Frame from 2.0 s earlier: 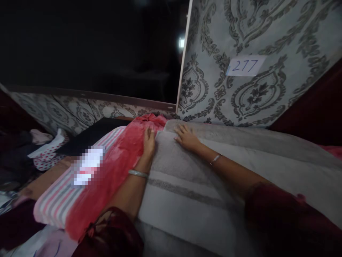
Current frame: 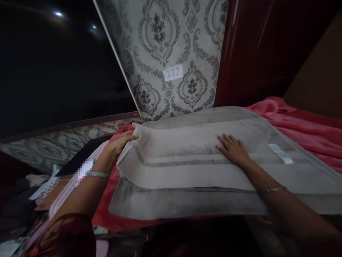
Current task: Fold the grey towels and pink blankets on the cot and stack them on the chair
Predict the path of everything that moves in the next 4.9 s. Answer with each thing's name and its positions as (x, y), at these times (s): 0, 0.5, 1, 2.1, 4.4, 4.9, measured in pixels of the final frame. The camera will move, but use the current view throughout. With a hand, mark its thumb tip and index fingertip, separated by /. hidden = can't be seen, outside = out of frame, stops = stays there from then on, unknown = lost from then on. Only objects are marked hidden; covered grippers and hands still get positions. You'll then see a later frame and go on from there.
small grey towel: (206, 155) (219, 153) (220, 153) (217, 154) (190, 148) (185, 148)
left hand: (136, 138)/(139, 131) (210, 144)/(209, 144) (175, 147)/(173, 139) (169, 145)/(165, 138) (177, 180)/(165, 156) (180, 183)/(170, 158)
right hand: (218, 145)/(218, 137) (211, 142)/(203, 144) (205, 153)/(205, 138) (203, 132)/(202, 126) unknown

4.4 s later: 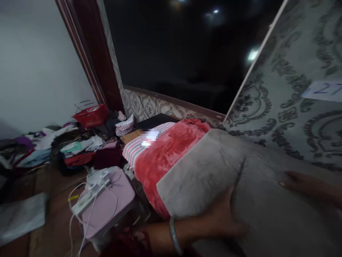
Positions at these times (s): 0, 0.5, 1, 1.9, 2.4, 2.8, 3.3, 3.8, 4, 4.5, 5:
small grey towel: (299, 214) (275, 200) (228, 182) (249, 204) (248, 195) (246, 194) (253, 195) (233, 181) (233, 182) (226, 176) (219, 171)
left hand: (254, 236)/(240, 186) (251, 240)/(246, 194) (185, 178)/(190, 157) (231, 215)/(239, 198) (243, 208)/(250, 195) (247, 236)/(262, 220) (252, 247)/(274, 243) (216, 154)/(214, 149) (223, 160)/(220, 145) (205, 147)/(213, 141) (202, 152)/(209, 143)

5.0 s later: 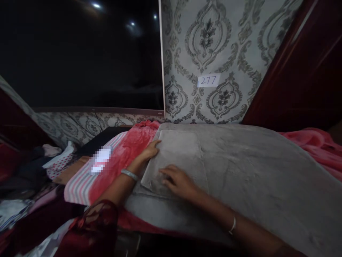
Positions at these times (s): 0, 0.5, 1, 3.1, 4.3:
small grey towel: (174, 161) (173, 166) (175, 167) (203, 162) (195, 169)
left hand: (158, 152)/(161, 142) (154, 153)/(158, 142) (162, 134)/(161, 132) (175, 146)/(172, 136) (171, 179)/(166, 170)
right hand: (163, 183)/(156, 173) (189, 160)/(184, 155) (179, 137)/(181, 131) (215, 142)/(220, 142) (225, 177)/(222, 164)

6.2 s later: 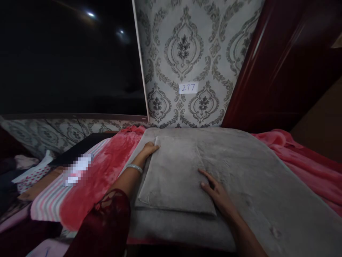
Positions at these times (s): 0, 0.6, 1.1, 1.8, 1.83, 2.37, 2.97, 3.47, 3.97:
right hand: (201, 181)/(198, 170) (201, 181)/(198, 171) (165, 183)/(161, 165) (164, 206)/(153, 187) (164, 207)/(152, 188) (167, 207)/(156, 194) (200, 148)/(199, 146) (194, 151)/(197, 146) (196, 147)/(194, 148)

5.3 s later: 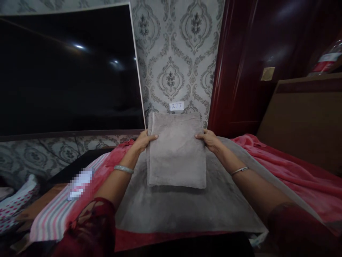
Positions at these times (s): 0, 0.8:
small grey towel: (176, 150) (187, 202)
left hand: (159, 137)/(157, 132) (160, 202)/(160, 196)
right hand: (194, 137)/(196, 133) (213, 200)/(214, 198)

